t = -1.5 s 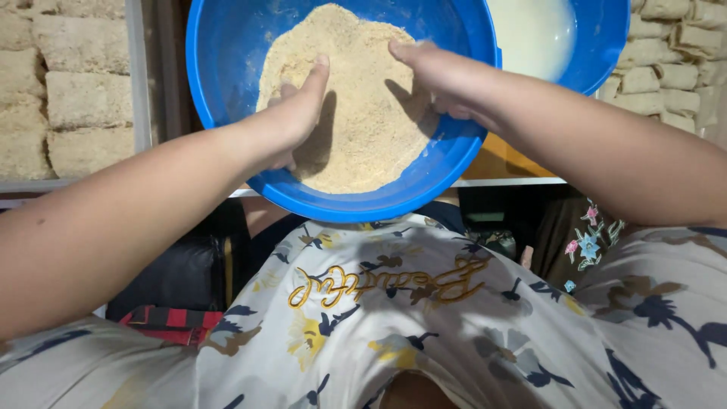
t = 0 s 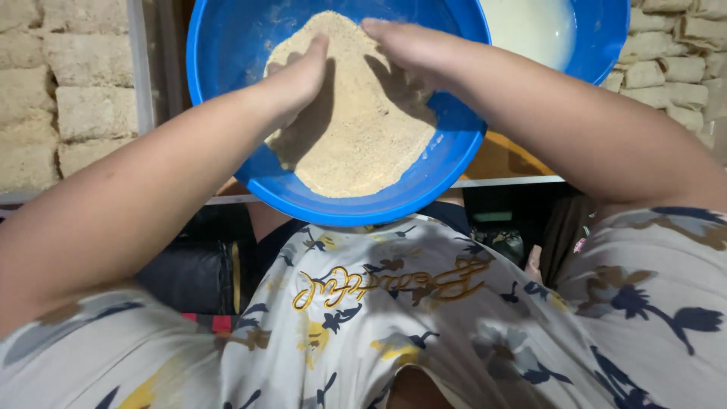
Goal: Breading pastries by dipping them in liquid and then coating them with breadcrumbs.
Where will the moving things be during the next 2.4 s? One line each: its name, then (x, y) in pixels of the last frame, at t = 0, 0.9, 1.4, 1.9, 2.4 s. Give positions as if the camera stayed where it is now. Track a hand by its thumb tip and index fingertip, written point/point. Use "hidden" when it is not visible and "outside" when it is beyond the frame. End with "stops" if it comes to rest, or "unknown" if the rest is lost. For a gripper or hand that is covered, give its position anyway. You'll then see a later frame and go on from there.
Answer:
left hand: (319, 32)/(303, 46) (335, 17)/(341, 38) (345, 34)/(343, 55) (332, 47)/(315, 61) (349, 115)/(341, 103)
right hand: (364, 24)/(369, 29) (354, 23)/(357, 67) (354, 33)/(339, 57) (348, 49)/(349, 65) (371, 108)/(357, 83)

